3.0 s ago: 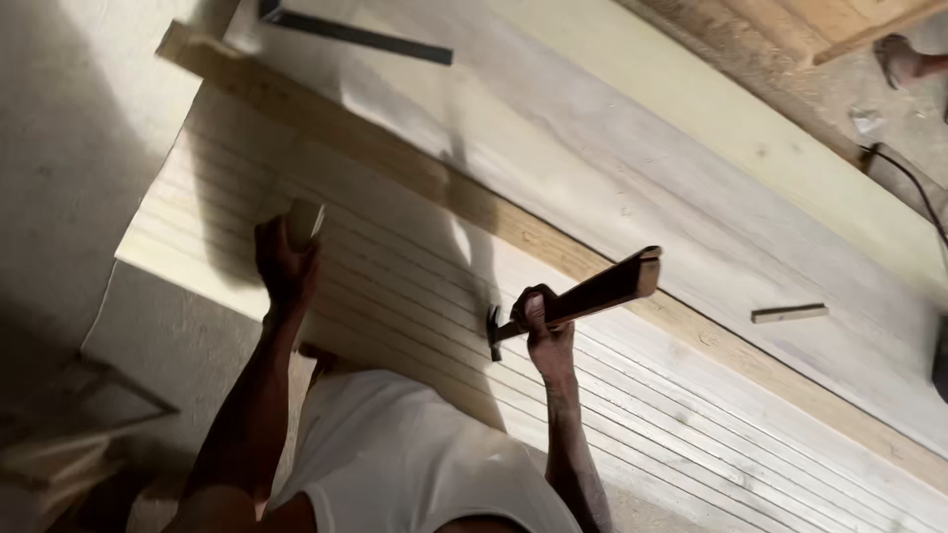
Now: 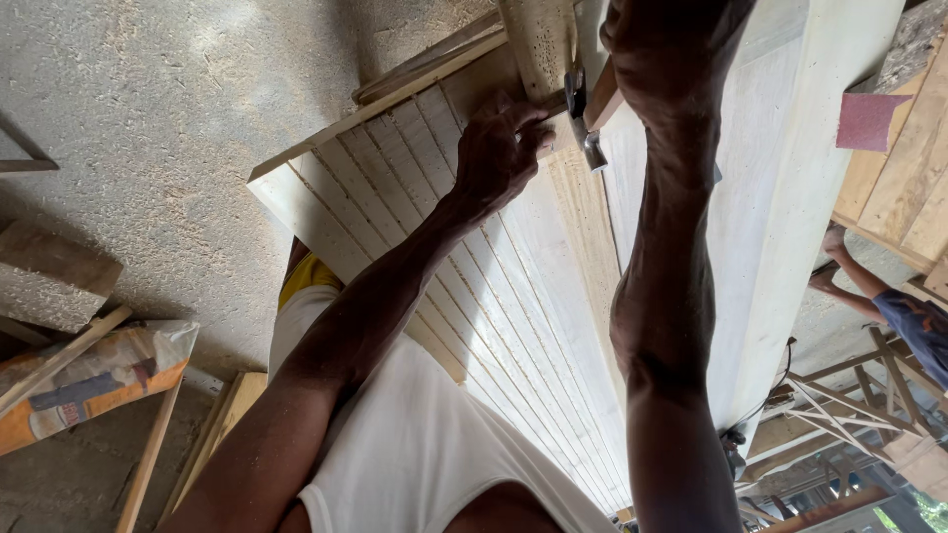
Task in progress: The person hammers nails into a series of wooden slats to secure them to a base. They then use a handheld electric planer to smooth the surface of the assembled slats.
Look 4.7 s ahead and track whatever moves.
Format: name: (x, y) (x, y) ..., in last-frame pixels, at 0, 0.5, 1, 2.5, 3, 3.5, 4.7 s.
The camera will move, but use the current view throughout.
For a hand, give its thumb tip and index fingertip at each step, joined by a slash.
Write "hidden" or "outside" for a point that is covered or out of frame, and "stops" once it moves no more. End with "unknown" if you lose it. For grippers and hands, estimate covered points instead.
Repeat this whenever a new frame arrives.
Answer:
claw hammer with wooden handle: (601, 98) (599, 245) (597, 334) hidden hidden (622, 374) (626, 378)
small wooden spacer block: (545, 108) (542, 84) (523, 203) (581, 331) (578, 330) (578, 335) (573, 325)
left hand: (547, 129)/(548, 112) (528, 115)/(519, 100) (514, 205)/(511, 190) (571, 334)/(575, 329) (570, 330)/(576, 326) (565, 334)/(571, 327) (560, 331)/(558, 322)

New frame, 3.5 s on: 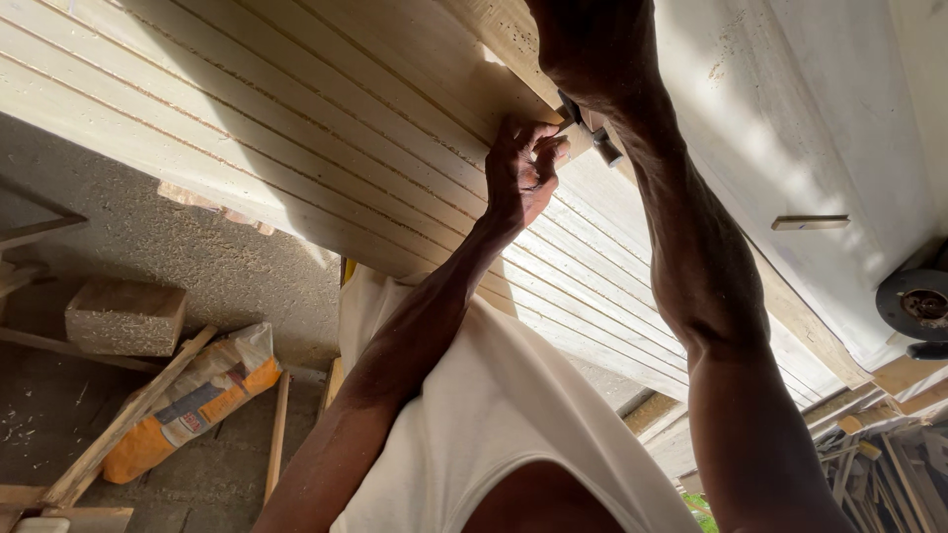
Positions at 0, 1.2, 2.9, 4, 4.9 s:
claw hammer with wooden handle: (590, 118) (648, 154) (758, 292) (743, 243) (857, 413)
small wooden spacer block: (569, 138) (554, 125) (688, 249) (672, 264) (785, 335)
left hand: (552, 146)/(552, 130) (536, 141)/(529, 130) (681, 256)/(684, 248) (679, 254)/(673, 248) (775, 340)/(771, 333)
right hand: outside/(549, 18) (633, 139)/(628, 140) (734, 217)/(738, 234) (742, 260)/(752, 242) (887, 382)/(874, 389)

